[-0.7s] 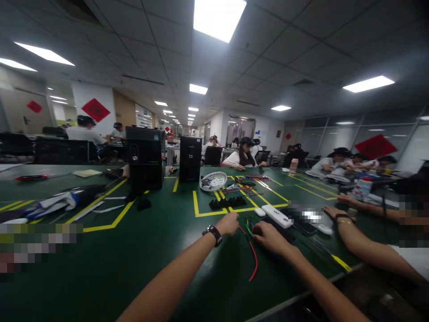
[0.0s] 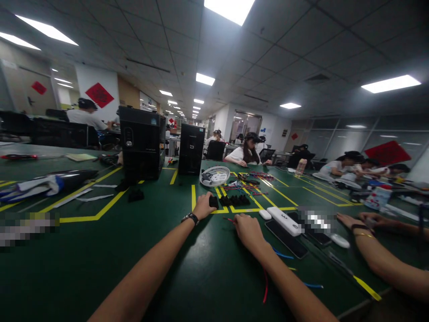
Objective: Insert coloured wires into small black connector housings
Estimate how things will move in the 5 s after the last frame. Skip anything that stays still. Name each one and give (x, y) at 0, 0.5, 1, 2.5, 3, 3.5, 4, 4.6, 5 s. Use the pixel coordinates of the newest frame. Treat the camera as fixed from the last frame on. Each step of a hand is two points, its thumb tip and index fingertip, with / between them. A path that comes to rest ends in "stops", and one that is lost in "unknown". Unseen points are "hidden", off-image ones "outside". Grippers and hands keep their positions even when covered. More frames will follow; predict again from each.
red wire: (265, 279) (219, 249) (217, 242) (212, 247) (212, 247) (212, 246) (211, 248) (209, 245) (207, 246)
black connector housing: (213, 202) (152, 224) (163, 223) (160, 224) (158, 223) (160, 226) (160, 226) (161, 224) (162, 229)
left hand: (216, 209)/(213, 200) (162, 230)/(155, 209) (160, 234)/(165, 212) (162, 224)/(162, 215) (160, 224)/(161, 216) (162, 226)/(167, 220) (161, 229)/(170, 220) (163, 223)/(164, 205) (157, 214)/(166, 212)
right hand: (236, 222)/(236, 224) (166, 226)/(164, 237) (166, 233)/(167, 229) (165, 240)/(162, 242) (163, 245)/(158, 242) (163, 247)/(159, 245) (165, 248)/(160, 249) (166, 245)/(165, 240) (163, 245)/(163, 248)

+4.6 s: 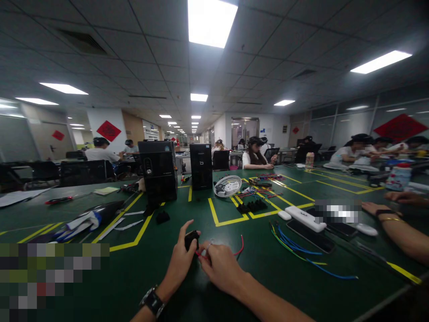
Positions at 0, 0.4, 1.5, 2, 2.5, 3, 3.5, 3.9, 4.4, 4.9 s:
red wire: (236, 254) (236, 256) (229, 262) (227, 263) (229, 264) (232, 261) (227, 260) (228, 261) (228, 258) (227, 256)
black connector housing: (192, 240) (194, 244) (188, 245) (186, 244) (184, 242) (184, 242) (178, 246) (176, 250) (186, 211) (173, 212)
left hand: (195, 238)/(192, 222) (189, 231)/(194, 228) (182, 234)/(181, 227) (179, 233)/(180, 226) (179, 231)/(179, 224) (175, 231)/(175, 224) (178, 230)/(182, 237) (179, 250)/(183, 238) (190, 216)/(186, 210) (172, 218)/(172, 210)
right hand: (202, 257)/(200, 253) (200, 258)/(200, 261) (194, 261)/(193, 263) (194, 261)/(194, 265) (194, 261)/(195, 265) (199, 257)/(198, 263) (195, 277)/(196, 278) (197, 281)/(195, 280) stops

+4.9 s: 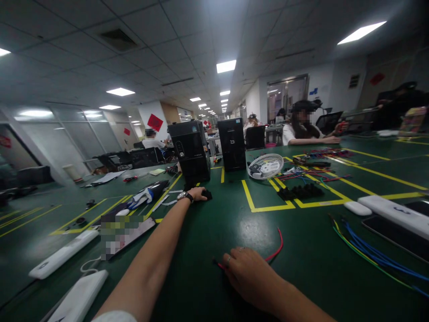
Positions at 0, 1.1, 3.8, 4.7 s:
red wire: (268, 259) (278, 272) (133, 307) (133, 307)
black connector housing: (206, 194) (219, 202) stops
black connector housing: hidden hidden (257, 226) (240, 222)
left hand: (207, 199)/(206, 192) (211, 211)/(219, 193) (221, 319)/(228, 287) (256, 234)/(236, 213)
right hand: (231, 269)/(228, 269) (232, 272)/(229, 269) (334, 233)/(332, 234) (272, 215)/(266, 211)

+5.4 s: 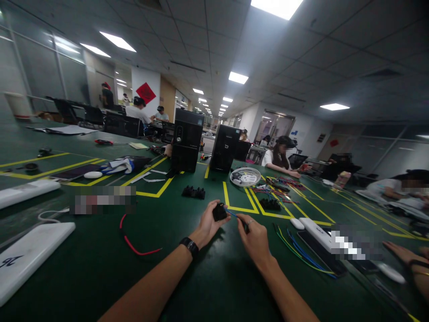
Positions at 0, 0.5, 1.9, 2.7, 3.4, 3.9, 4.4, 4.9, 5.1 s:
blue wire: (233, 214) (232, 218) (258, 245) (230, 220) (232, 220) (245, 247) (223, 226) (221, 223) (221, 245)
black connector housing: (219, 212) (221, 215) (215, 211) (218, 217) (219, 220) (213, 216) (211, 214) (205, 213) (206, 208)
left hand: (217, 203)/(218, 202) (220, 203)/(220, 204) (221, 206)/(217, 204) (217, 204)/(220, 206) (216, 207)/(217, 208) (212, 205)/(212, 204) (207, 204)/(209, 204) (200, 202)/(199, 201) (201, 197)/(204, 197)
right hand: (239, 221)/(235, 215) (238, 224)/(232, 218) (225, 234)/(222, 230) (236, 220)/(231, 225) (235, 220)/(233, 230) (218, 235)/(218, 237) (224, 227)/(222, 236) (224, 229)/(222, 237) (223, 236)/(227, 243)

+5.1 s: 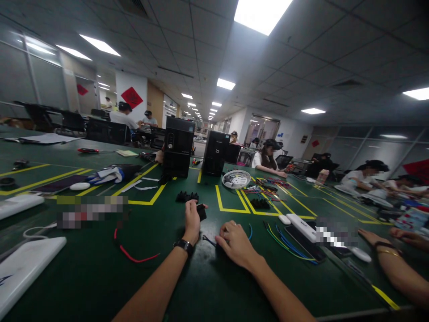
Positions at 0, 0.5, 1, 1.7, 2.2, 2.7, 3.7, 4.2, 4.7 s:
blue wire: (216, 245) (225, 251) (203, 248) (179, 250) (105, 251) stops
yellow-green wire: (286, 248) (286, 248) (286, 248) (286, 248) (286, 248) (286, 248) (262, 213) (224, 207) (247, 224)
black connector housing: (200, 212) (210, 217) (206, 199) stops
black connector housing: hidden hidden (256, 202) (256, 202) (252, 202) (230, 217) (225, 219) (212, 208) (216, 213)
left hand: (195, 202)/(197, 202) (203, 202)/(204, 204) (232, 257)/(232, 253) (153, 220)/(169, 226) (112, 230)/(138, 230) (129, 235)/(143, 230) (228, 229)/(225, 212) (221, 215)/(213, 204) (221, 218)/(219, 204)
right hand: (217, 236)/(221, 243) (212, 223)/(211, 204) (207, 203)/(206, 193) (233, 196)/(232, 192) (243, 205)/(244, 201) (224, 220)/(227, 214) (256, 216)/(255, 216) (224, 210)/(222, 209) (224, 216)/(223, 215)

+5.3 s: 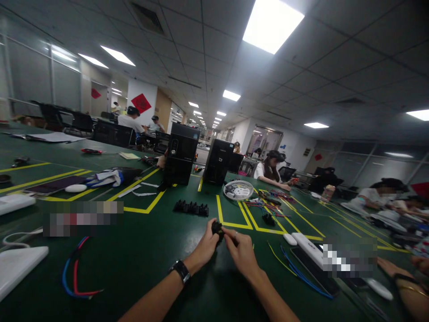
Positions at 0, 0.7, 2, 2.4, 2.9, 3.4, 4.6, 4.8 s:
yellow-green wire: (225, 232) (251, 244) (248, 250) (239, 254) (242, 260) (243, 255) (221, 258) (221, 258)
black connector housing: (217, 229) (217, 232) (209, 233) (206, 234) (208, 231) (208, 228) (204, 228) (212, 234)
left hand: (219, 233)/(217, 219) (221, 238)/(217, 223) (206, 222)/(212, 223) (199, 222)/(203, 219) (201, 222)/(205, 219) (203, 218)/(208, 218) (201, 213)/(204, 216) (205, 217)/(210, 219)
right hand: (226, 236)/(220, 227) (227, 239)/(219, 229) (219, 241)/(217, 241) (212, 245)/(210, 242) (209, 246)/(205, 249) (214, 239)/(211, 250) (217, 240)/(216, 233) (212, 243)/(211, 222)

